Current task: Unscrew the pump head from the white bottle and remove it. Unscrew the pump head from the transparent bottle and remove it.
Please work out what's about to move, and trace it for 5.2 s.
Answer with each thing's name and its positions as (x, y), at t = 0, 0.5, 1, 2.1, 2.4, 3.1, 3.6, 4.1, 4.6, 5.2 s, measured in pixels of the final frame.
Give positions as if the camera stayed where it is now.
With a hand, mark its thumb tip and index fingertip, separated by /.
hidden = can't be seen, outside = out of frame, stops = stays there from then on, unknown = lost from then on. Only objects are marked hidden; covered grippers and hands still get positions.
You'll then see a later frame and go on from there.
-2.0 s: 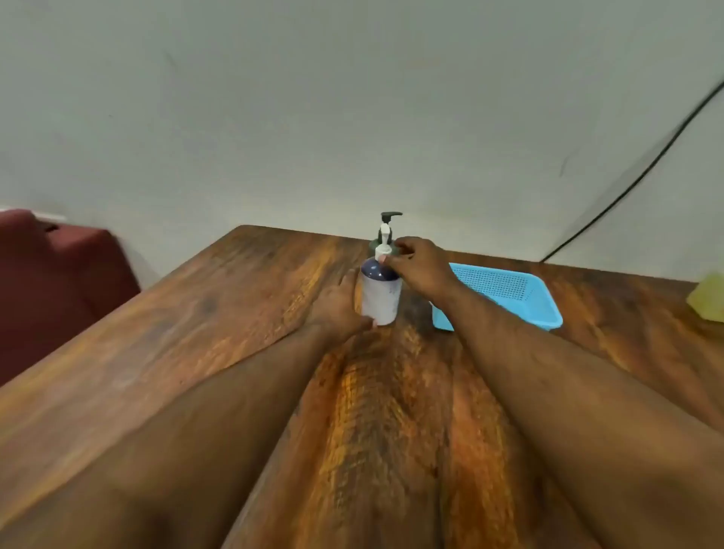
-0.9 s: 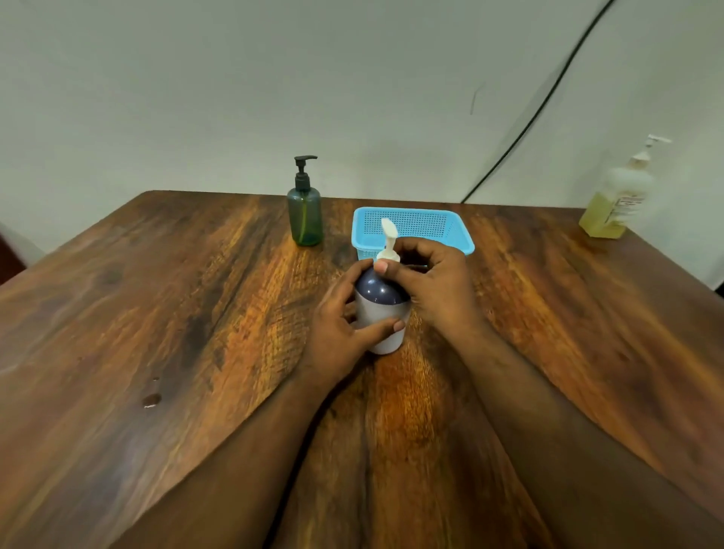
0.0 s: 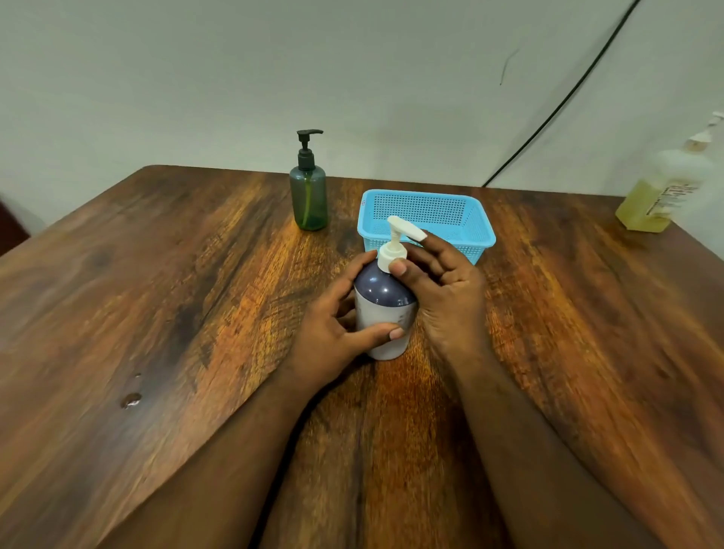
white bottle with purple top: (386, 311) (389, 310) (388, 309) (388, 306) (387, 305) (385, 303) (385, 303) (385, 302) (383, 301) (375, 290)
white pump head: (393, 256) (393, 255) (393, 253) (410, 227) (437, 189) (577, 214) (437, 338) (444, 347) (447, 351) (449, 358)
left hand: (396, 330)/(374, 254) (396, 331)/(379, 254) (397, 329)/(380, 252) (395, 330)/(376, 252) (397, 329)/(376, 252) (395, 329)/(373, 253) (403, 339)/(343, 241) (403, 341)/(349, 244) (406, 344)/(335, 242) (376, 325)/(299, 279)
right hand: (399, 259)/(409, 230) (416, 250)/(432, 212) (416, 255)/(423, 218) (407, 240)/(424, 210) (435, 202)/(449, 169) (557, 233)/(622, 193) (446, 347)/(432, 333) (455, 350)/(429, 325) (459, 358)/(436, 332) (484, 355)/(467, 324)

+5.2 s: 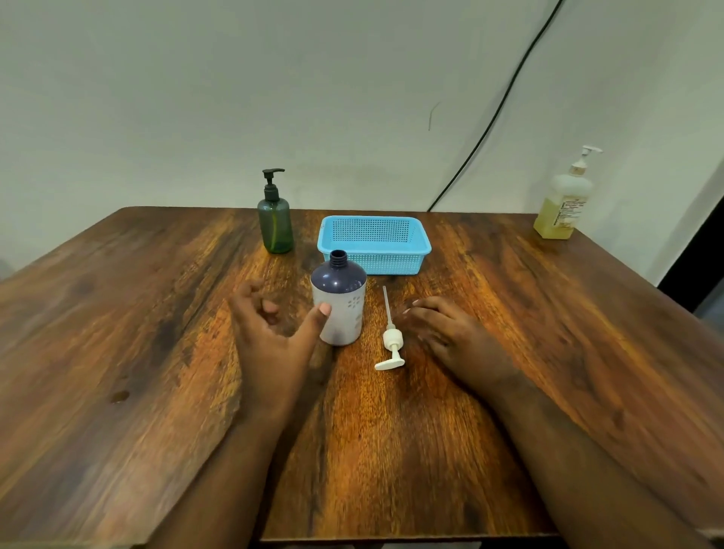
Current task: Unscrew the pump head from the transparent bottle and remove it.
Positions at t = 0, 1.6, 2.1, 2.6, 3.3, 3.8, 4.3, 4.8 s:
transparent bottle of yellow liquid: (563, 205) (563, 205) (564, 205) (576, 202) (487, 304) (475, 306) stops
white pump head with cream collar: (578, 169) (578, 169) (578, 168) (599, 151) (509, 246) (492, 249) (500, 247) (499, 245)
right hand: (421, 333)/(405, 309) (551, 229)/(596, 212) (545, 201)/(591, 192) (567, 205)/(597, 174) (493, 316)/(487, 268) (471, 314)/(481, 275) stops

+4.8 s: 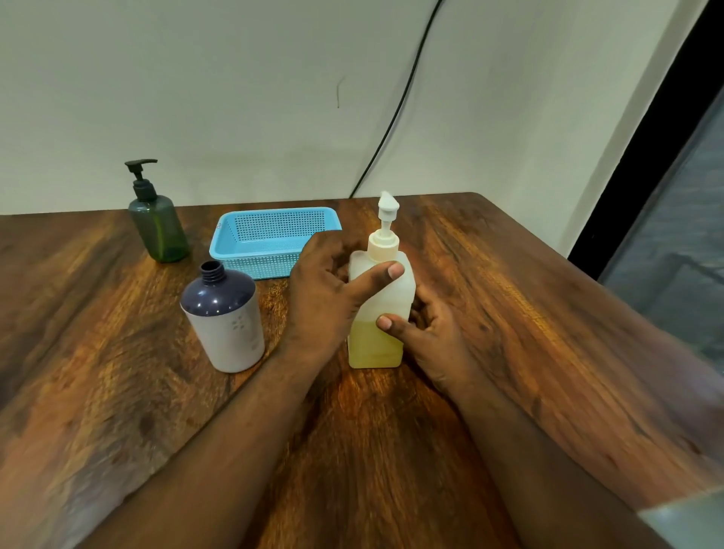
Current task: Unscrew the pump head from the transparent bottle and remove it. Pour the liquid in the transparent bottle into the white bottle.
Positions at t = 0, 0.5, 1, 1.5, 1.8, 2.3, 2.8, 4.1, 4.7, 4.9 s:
transparent bottle of yellow liquid: (380, 308) (392, 305) (398, 304) (399, 303) (401, 301) (399, 299) (398, 300) (430, 287) stops
white pump head with cream collar: (384, 245) (396, 242) (404, 240) (405, 237) (403, 224) (393, 136) (327, 130) (379, 350) stops
left hand: (403, 260)/(376, 241) (419, 259)/(388, 224) (427, 259)/(407, 219) (420, 243)/(411, 220) (431, 232)/(403, 205) (416, 140)/(392, 93) (356, 133)/(316, 102) (367, 351)/(402, 351) (375, 348)/(417, 336) (343, 341)/(388, 308)
right hand: (380, 318)/(396, 271) (391, 311)/(399, 277) (407, 302)/(401, 271) (409, 299)/(399, 272) (410, 294)/(397, 278) (413, 293)/(402, 274) (411, 297)/(401, 274) (437, 289)/(446, 252) (425, 307)/(436, 255) (423, 309)/(440, 257)

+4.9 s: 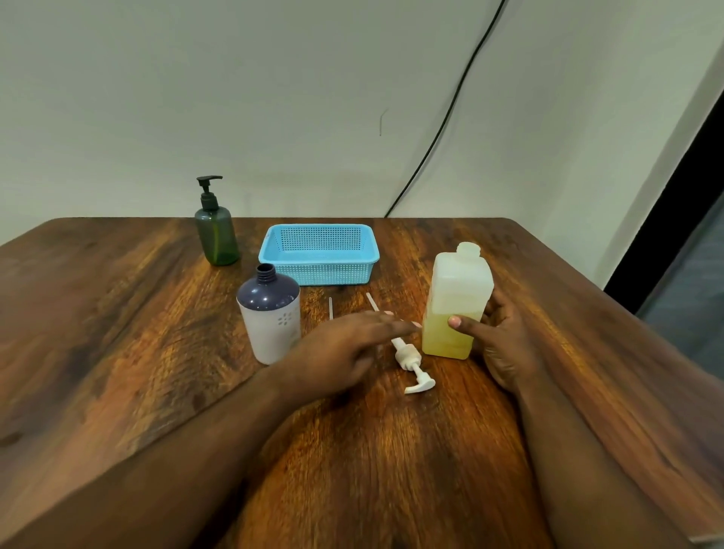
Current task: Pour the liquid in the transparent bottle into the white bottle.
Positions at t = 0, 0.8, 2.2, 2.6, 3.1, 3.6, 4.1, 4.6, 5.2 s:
transparent bottle of yellow liquid: (457, 303) (347, 269) (323, 271) (323, 267) (319, 263) stops
left hand: (374, 345)/(417, 318) (276, 303)/(250, 260) (269, 306)/(254, 259) (268, 305)/(254, 258) (269, 305)/(253, 258) (270, 307)/(252, 258) (276, 309)/(239, 252) (275, 308)/(236, 251) (273, 308)/(246, 267)
right hand: (450, 322)/(468, 276) (343, 285)/(357, 210) (327, 277)/(304, 216) (325, 277)/(301, 219) (321, 277)/(295, 221) stops

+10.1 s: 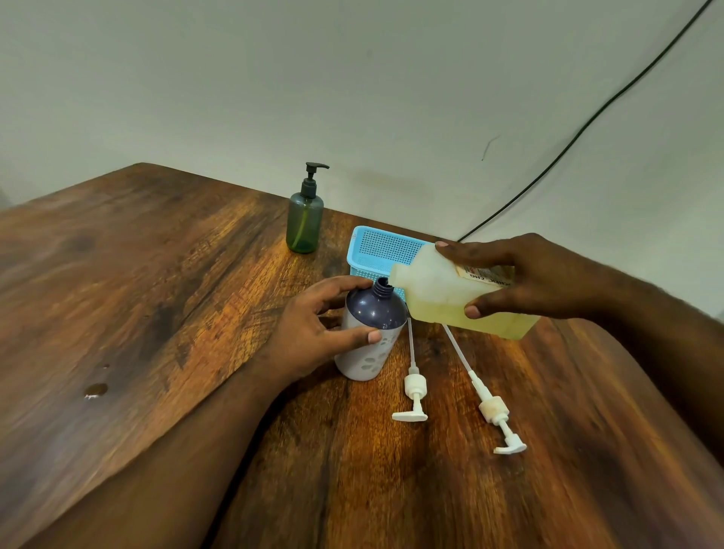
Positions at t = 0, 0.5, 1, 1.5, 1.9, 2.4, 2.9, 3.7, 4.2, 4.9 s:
transparent bottle of yellow liquid: (464, 291) (465, 290) (466, 291) (466, 291) (466, 291) (466, 291) (465, 291) (460, 307) (463, 326) (460, 327)
right hand: (464, 305)/(436, 235) (464, 304)/(437, 235) (468, 306)/(436, 236) (462, 305)/(438, 234) (462, 304)/(439, 234) (461, 304)/(436, 235) (461, 303)/(436, 235) (460, 314)/(453, 242) (459, 347)/(488, 283) (482, 343)/(520, 289)

